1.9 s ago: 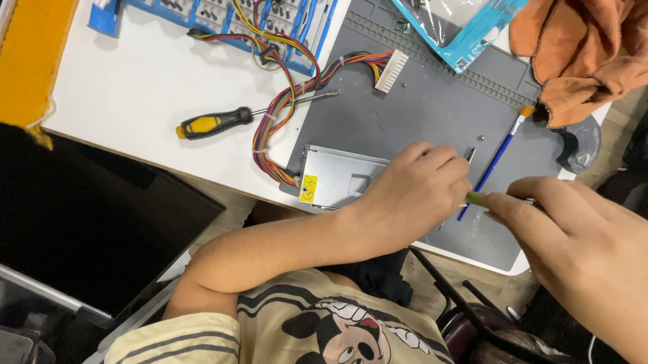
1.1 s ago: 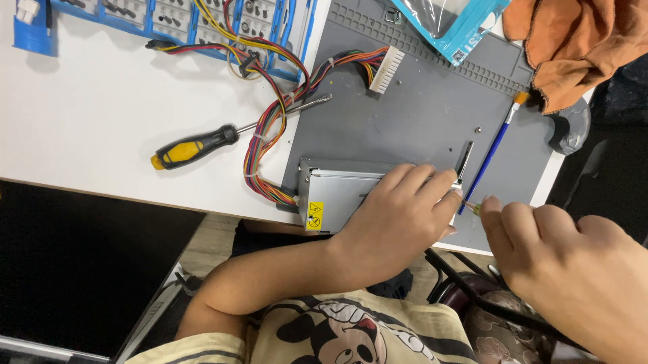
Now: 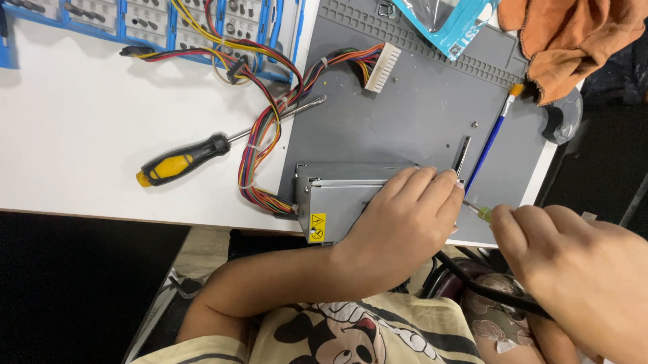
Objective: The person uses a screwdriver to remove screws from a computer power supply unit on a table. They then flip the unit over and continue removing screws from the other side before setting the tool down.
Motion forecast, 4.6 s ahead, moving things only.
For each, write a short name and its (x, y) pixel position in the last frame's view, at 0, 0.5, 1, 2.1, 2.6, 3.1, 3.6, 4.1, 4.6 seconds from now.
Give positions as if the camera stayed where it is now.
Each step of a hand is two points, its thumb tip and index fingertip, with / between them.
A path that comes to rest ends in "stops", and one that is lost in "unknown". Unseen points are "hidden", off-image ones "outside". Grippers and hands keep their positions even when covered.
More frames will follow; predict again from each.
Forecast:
silver computer power supply with cables: (377, 206) (374, 205) (373, 204) (385, 210) (391, 208) (385, 209) (394, 208) (433, 240) (553, 312)
green precision screwdriver: (486, 214) (488, 211) (485, 213) (479, 200) (477, 192) (489, 198) (502, 205) (526, 213) (547, 218)
left hand: (451, 193)/(452, 191) (449, 195)/(453, 188) (448, 188)/(443, 199) (459, 233)/(470, 209) (454, 198)/(472, 196) (453, 199)/(463, 200) (474, 204)/(475, 197) (488, 211)/(530, 202) (608, 287)/outside
right hand: (536, 247)/(510, 217) (500, 219)/(535, 239) (516, 239)/(499, 213) (502, 211)/(492, 197) (501, 198)/(508, 218) (506, 221)/(494, 224) (542, 185)/(526, 195) (517, 222)/(533, 217) (499, 244)/(516, 229)

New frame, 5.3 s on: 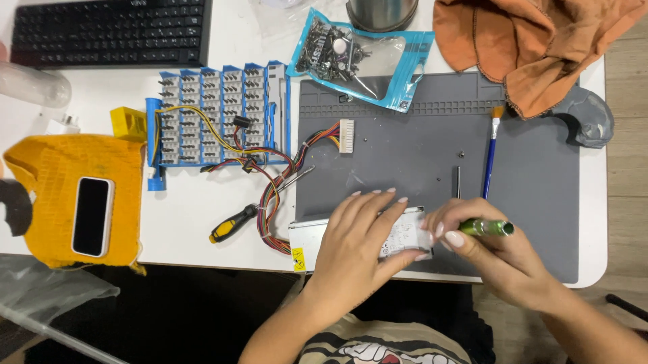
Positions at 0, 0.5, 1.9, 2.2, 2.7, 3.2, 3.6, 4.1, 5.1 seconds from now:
silver computer power supply with cables: (359, 240) (344, 237) (330, 235) (350, 237) (361, 246) (363, 240) (352, 241) (343, 244) (352, 239)
green precision screwdriver: (482, 227) (490, 233) (390, 224) (423, 250) (435, 245) (447, 240) (482, 239) (511, 239) (551, 250)
left hand: (424, 255)/(404, 204) (412, 246)/(390, 199) (369, 215)/(377, 202) (409, 244)/(402, 213) (425, 231)/(424, 227) (425, 230)/(430, 221) (418, 245)/(417, 225) (406, 230)/(405, 231) (416, 226)/(425, 220)
right hand: (454, 237)/(441, 234) (496, 245)/(483, 253) (408, 216)/(461, 247) (405, 258)/(442, 263) (476, 229)/(438, 232) (456, 226)/(440, 241) (399, 235)/(442, 251) (476, 259)/(473, 246) (525, 262)/(469, 235)

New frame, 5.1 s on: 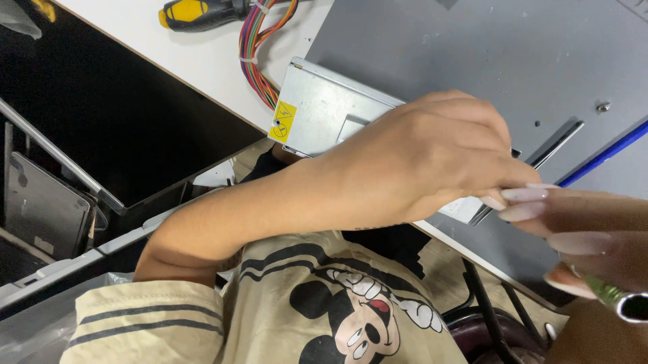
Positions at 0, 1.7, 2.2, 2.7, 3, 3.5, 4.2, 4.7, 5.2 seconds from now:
silver computer power supply with cables: (387, 144) (406, 141) (392, 147) (383, 151) (385, 151) (380, 149) (371, 151) (344, 126) (350, 119)
green precision screwdriver: (597, 286) hidden hidden hidden hidden hidden (519, 223) (519, 253) (493, 210)
left hand: (506, 183)/(534, 186) (533, 186)/(526, 195) (519, 172)/(544, 187) (510, 176)/(492, 194) (521, 217)/(525, 193) (475, 176)/(493, 209) (446, 247)/(482, 130) (431, 139)/(469, 110) (431, 137)/(473, 109)

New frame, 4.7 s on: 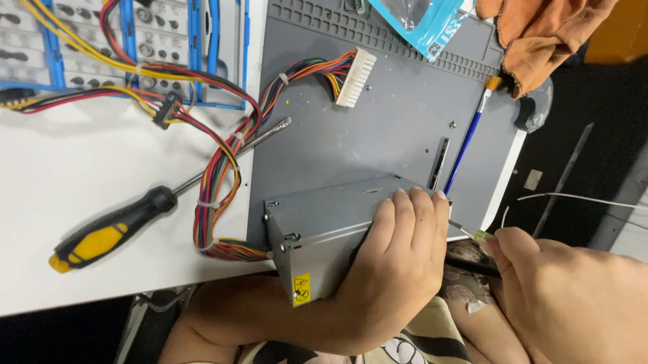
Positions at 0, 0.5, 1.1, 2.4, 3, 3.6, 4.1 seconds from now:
silver computer power supply with cables: (354, 241) (355, 235) (352, 232) (355, 230) (352, 233) (356, 229) (360, 228)
green precision screwdriver: (486, 240) (476, 236) (482, 232) (489, 244) (489, 239) (476, 229) (470, 230)
left hand: (436, 228)/(438, 192) (435, 227)/(437, 188) (433, 224)/(435, 185) (442, 226)/(443, 190) (437, 253)/(444, 194) (436, 255)/(447, 198) (435, 258)/(450, 198)
right hand: (499, 262)/(513, 257) (492, 250)/(503, 228) (441, 285)/(497, 221) (467, 280)/(519, 266) (477, 255)/(492, 237) (480, 226)/(497, 266) (505, 242)/(515, 269)

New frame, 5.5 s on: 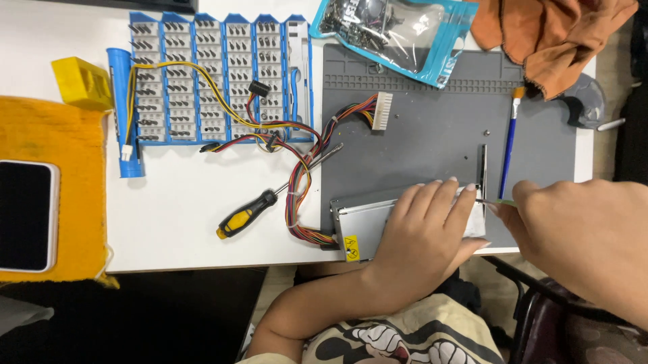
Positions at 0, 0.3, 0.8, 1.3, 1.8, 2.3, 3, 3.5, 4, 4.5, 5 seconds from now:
silver computer power supply with cables: (408, 222) (425, 227) stops
green precision screwdriver: (506, 204) (570, 241) (535, 260) (518, 270) (497, 303) (482, 318) (479, 320) (477, 317) (472, 319) (470, 315) (478, 285)
small metal screw: (401, 118) (401, 118) (419, 158) (444, 214) (483, 300) (451, 312) (448, 315) (438, 307) (435, 306) (432, 304) hidden
left hand: (487, 241)/(471, 189) (411, 177)/(413, 167) (398, 117)/(400, 106) (408, 112)/(404, 112) (479, 297)/(482, 294) (449, 313)/(448, 308) (446, 315)/(448, 310) (436, 308)/(439, 302) (435, 305)/(437, 301) (437, 307)/(439, 298) (387, 296)/(373, 281)
right hand: (500, 209)/(551, 224) (556, 246)/(565, 247) (545, 249)/(516, 269) (526, 257)/(499, 274) (492, 307)/(476, 295) (476, 324)/(460, 305) (469, 326)/(458, 308) (469, 325)/(458, 306) (475, 326)/(446, 309) (470, 322)/(444, 306) (478, 304)/(483, 276)

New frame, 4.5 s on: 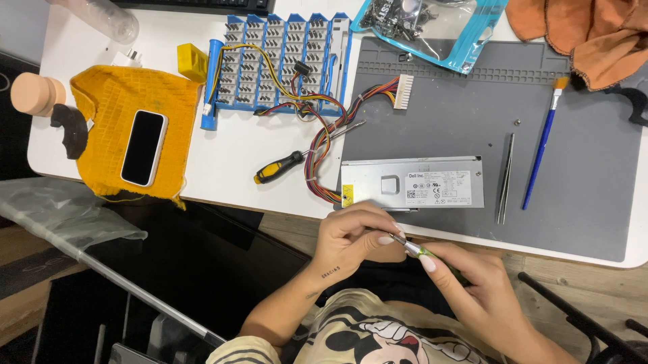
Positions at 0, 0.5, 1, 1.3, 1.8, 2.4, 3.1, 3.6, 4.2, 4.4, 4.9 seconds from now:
silver computer power supply with cables: (412, 183) (412, 183) (408, 183) (407, 183) (406, 184) (398, 187) (409, 188) (411, 186) (416, 186) (414, 185) (412, 182)
green precision screwdriver: (431, 259) (450, 239) (452, 201) (406, 199) (384, 200) (339, 204) (329, 191) (333, 203) (335, 202) (323, 200) (322, 194)
left hand: (393, 236)/(397, 230) (355, 224)/(343, 207) (350, 211)/(324, 171) (349, 212)/(331, 168) (343, 211)/(328, 171) (323, 197)/(328, 196) (340, 199)/(343, 200) (336, 198)/(338, 196) (334, 197)/(341, 200) (332, 201)/(339, 198) (330, 191)/(335, 192)
right hand: (427, 262)/(410, 250) (446, 255)/(456, 231) (445, 212)/(447, 189) (395, 206)/(400, 190) (368, 205)/(375, 193) (316, 208)/(321, 182) (320, 201)/(325, 185) (317, 214)/(320, 198) (322, 202)/(336, 194) (331, 205)/(293, 197) (309, 205)/(326, 186)

